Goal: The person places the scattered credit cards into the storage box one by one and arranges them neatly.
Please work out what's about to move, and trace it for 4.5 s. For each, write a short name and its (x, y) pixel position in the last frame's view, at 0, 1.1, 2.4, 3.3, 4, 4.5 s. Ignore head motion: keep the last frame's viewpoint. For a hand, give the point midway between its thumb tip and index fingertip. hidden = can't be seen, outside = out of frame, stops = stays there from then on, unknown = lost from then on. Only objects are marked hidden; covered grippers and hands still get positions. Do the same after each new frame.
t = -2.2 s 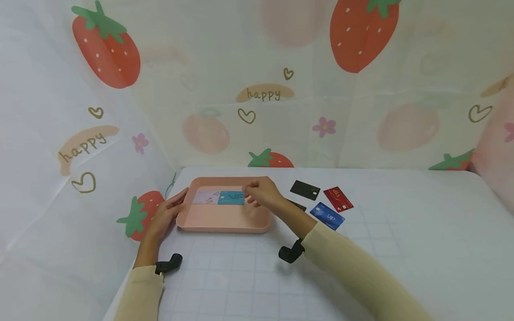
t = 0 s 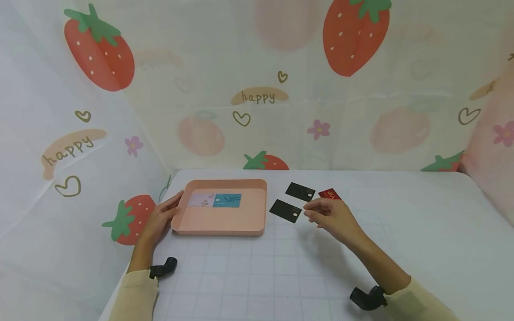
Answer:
right hand: (298, 208) (314, 205) (320, 217) stops

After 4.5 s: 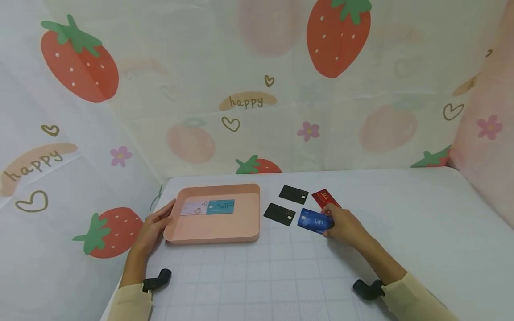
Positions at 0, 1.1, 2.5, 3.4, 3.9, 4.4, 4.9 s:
blue VIP card: (316, 221) (315, 223) (307, 220) (296, 212) (288, 208) (281, 207) (270, 205)
right hand: (315, 220) (316, 217) (309, 212) (299, 203) (291, 200) (283, 199) (273, 196)

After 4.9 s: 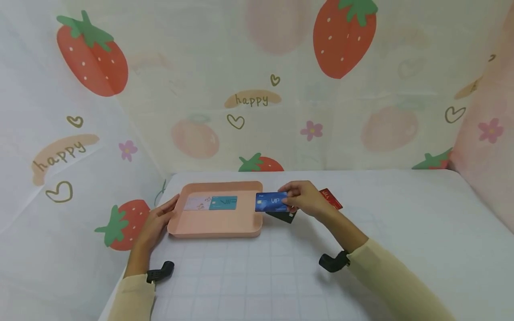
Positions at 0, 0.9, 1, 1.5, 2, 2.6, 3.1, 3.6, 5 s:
blue VIP card: (273, 202) (257, 196) (255, 196) (248, 197) (243, 198) (243, 198) (239, 199) stops
right hand: (276, 194) (261, 189) (259, 188) (252, 190) (247, 189) (245, 189) (243, 190) (242, 190) (247, 188)

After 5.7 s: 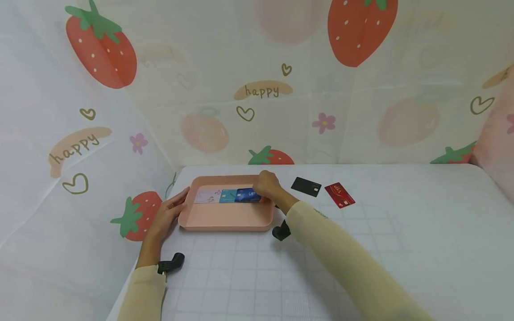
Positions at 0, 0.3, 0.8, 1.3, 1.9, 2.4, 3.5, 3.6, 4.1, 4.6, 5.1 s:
black card: (293, 208) (293, 208) (293, 208) (293, 208) (293, 208) (293, 208) (293, 208) (293, 208) (293, 208) (293, 208) (310, 205)
right hand: (256, 182) (256, 183) (254, 185) (249, 184) (257, 184) (270, 185) (292, 193) (292, 194) (294, 198) (294, 201) (293, 206)

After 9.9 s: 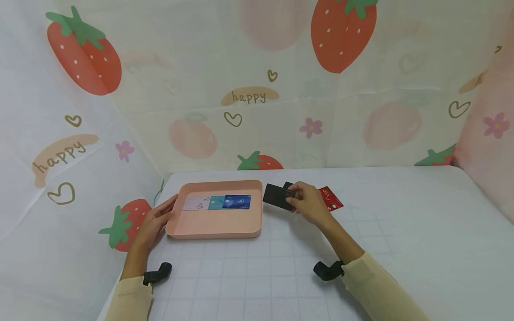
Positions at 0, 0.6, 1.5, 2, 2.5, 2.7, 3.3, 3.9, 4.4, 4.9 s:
black card: (279, 198) (274, 200) (257, 205) (245, 211) (236, 211) (231, 211) (226, 213) (218, 218) (212, 218) (207, 219)
right hand: (282, 193) (277, 195) (260, 197) (248, 202) (241, 203) (238, 203) (231, 205) (223, 208) (219, 208) (216, 207)

